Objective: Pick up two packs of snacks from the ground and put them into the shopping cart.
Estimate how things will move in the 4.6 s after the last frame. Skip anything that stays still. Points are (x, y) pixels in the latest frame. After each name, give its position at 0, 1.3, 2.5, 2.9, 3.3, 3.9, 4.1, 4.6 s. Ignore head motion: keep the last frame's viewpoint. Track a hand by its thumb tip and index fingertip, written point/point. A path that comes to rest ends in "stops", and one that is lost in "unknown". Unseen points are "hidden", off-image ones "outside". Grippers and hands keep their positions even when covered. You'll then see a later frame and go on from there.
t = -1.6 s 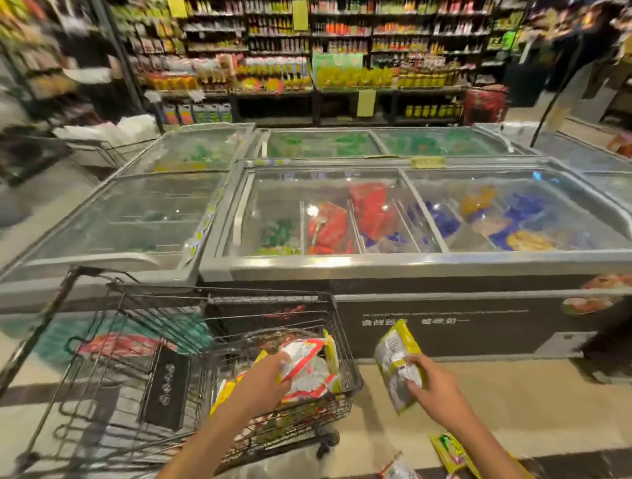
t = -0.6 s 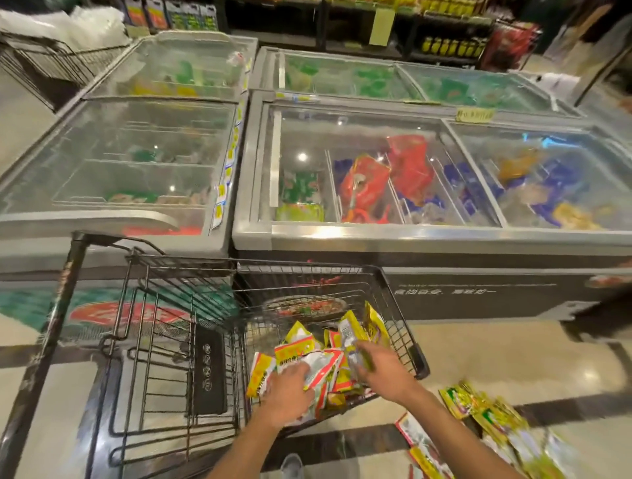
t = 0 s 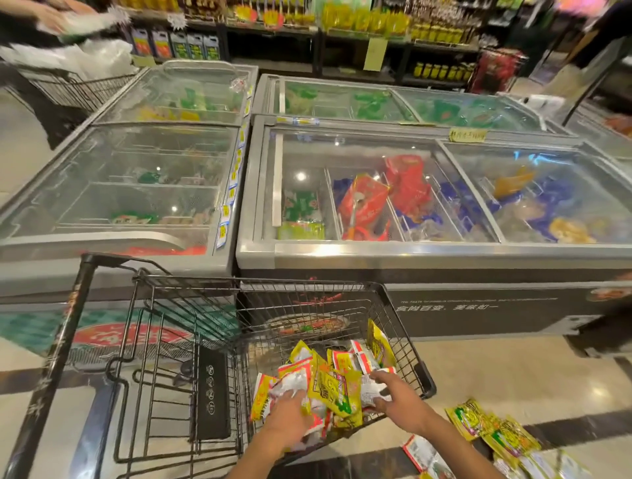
yellow snack pack: hidden outside outside outside outside outside outside (572, 471)
left hand: (315, 415)/(307, 387) outside outside (614, 473)/(619, 453) outside/(548, 477) outside outside outside/(569, 478)
right hand: (374, 400)/(369, 376) outside outside outside outside outside outside outside

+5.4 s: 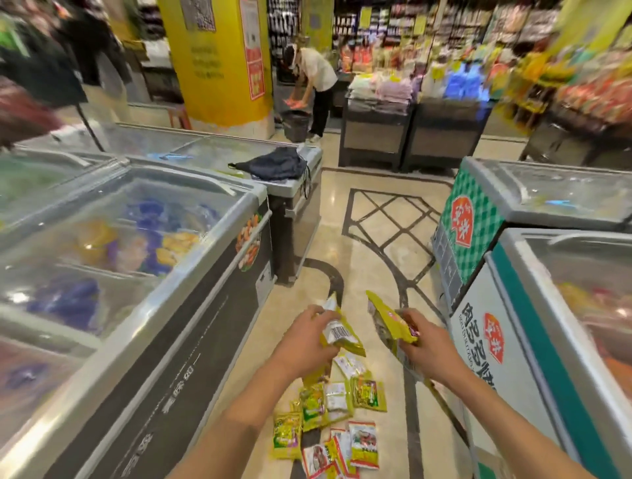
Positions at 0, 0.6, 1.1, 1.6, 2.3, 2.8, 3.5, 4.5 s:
yellow snack pack: (336, 333) outside outside hidden hidden hidden hidden hidden
yellow snack pack: (391, 320) (321, 431) outside outside outside outside hidden hidden
left hand: (334, 349)/(338, 317) outside/(229, 428) outside outside outside outside outside outside/(337, 428)
right hand: (396, 346)/(393, 317) (339, 437)/(315, 410) outside outside outside outside outside (424, 473)/(415, 464)

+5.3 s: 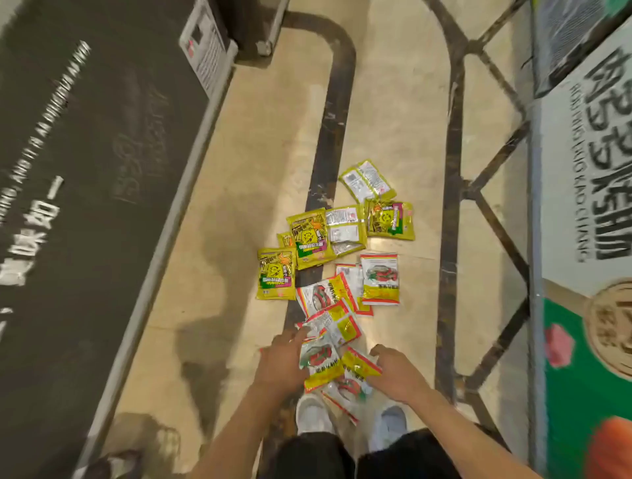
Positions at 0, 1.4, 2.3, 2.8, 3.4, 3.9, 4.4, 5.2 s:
white, red and yellow snack pack: (320, 360) (273, 298) hidden hidden hidden hidden hidden hidden
white, red and yellow snack pack: (353, 383) (359, 292) hidden hidden hidden hidden hidden hidden
left hand: (315, 368)/(310, 326) (265, 300)/(257, 276) unknown
right hand: (362, 379)/(371, 361) (356, 280)/(363, 277) unknown

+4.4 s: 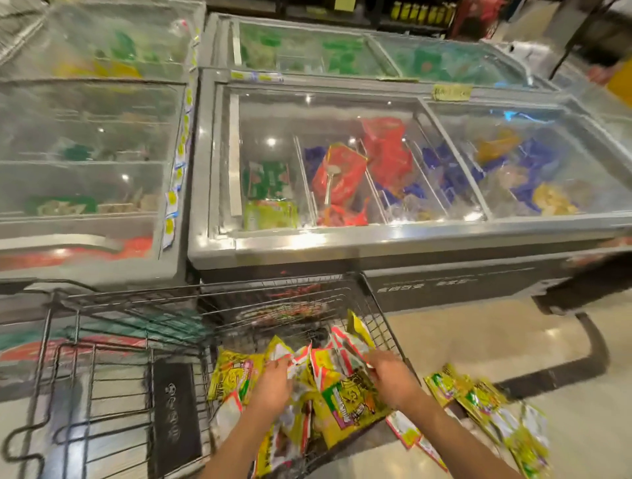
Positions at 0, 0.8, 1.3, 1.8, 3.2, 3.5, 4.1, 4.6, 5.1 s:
white, red and yellow snack pack: (404, 422) (404, 422) (404, 422) (404, 422) (404, 422) (404, 422) (404, 422) (414, 417) (485, 395)
white, red and yellow snack pack: (439, 443) (439, 443) (439, 443) (439, 443) (439, 443) (439, 443) (439, 443) (443, 446) (522, 435)
left hand: (293, 377)/(290, 355) (413, 325)/(421, 295) (603, 412)/(619, 381) outside (511, 430)/(519, 407) (440, 418)/(454, 404) (419, 440)/(424, 422) (423, 429)/(425, 411) (492, 404)/(493, 387)
right hand: (372, 371)/(365, 367) (481, 360)/(473, 344) outside outside outside/(550, 475) (482, 454)/(481, 443) (431, 452)/(436, 424) (434, 447)/(443, 428) (520, 438)/(527, 425)

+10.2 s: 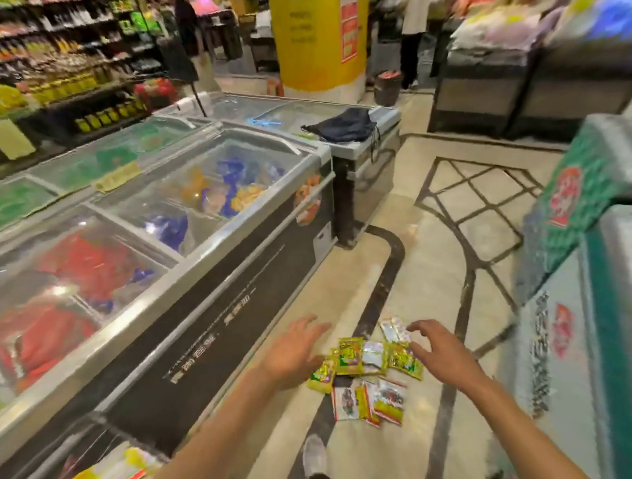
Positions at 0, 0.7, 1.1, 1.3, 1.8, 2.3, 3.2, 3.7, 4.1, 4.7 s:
yellow snack pack: (350, 356) (350, 356) (350, 356) (350, 356) (350, 356) (353, 346) (313, 211) (236, 255) (126, 417) outside
yellow snack pack: (373, 355) (373, 355) (373, 355) (373, 355) (373, 355) (369, 349) (352, 221) (304, 235) (221, 325) outside
left hand: (320, 357)/(327, 322) (327, 330)/(332, 317) (342, 331)/(345, 320) (347, 346)/(349, 336) (362, 362)/(354, 344) (361, 352)/(354, 341) (313, 218)/(312, 204) (241, 261)/(233, 241) (138, 435)/(109, 411) outside
right hand: (411, 347)/(408, 332) (402, 342)/(401, 335) (381, 337)/(382, 336) (376, 349)/(377, 347) (365, 362)/(366, 340) (362, 354)/(369, 341) (342, 217)/(359, 203) (294, 241)/(306, 222) (224, 337)/(220, 315) outside

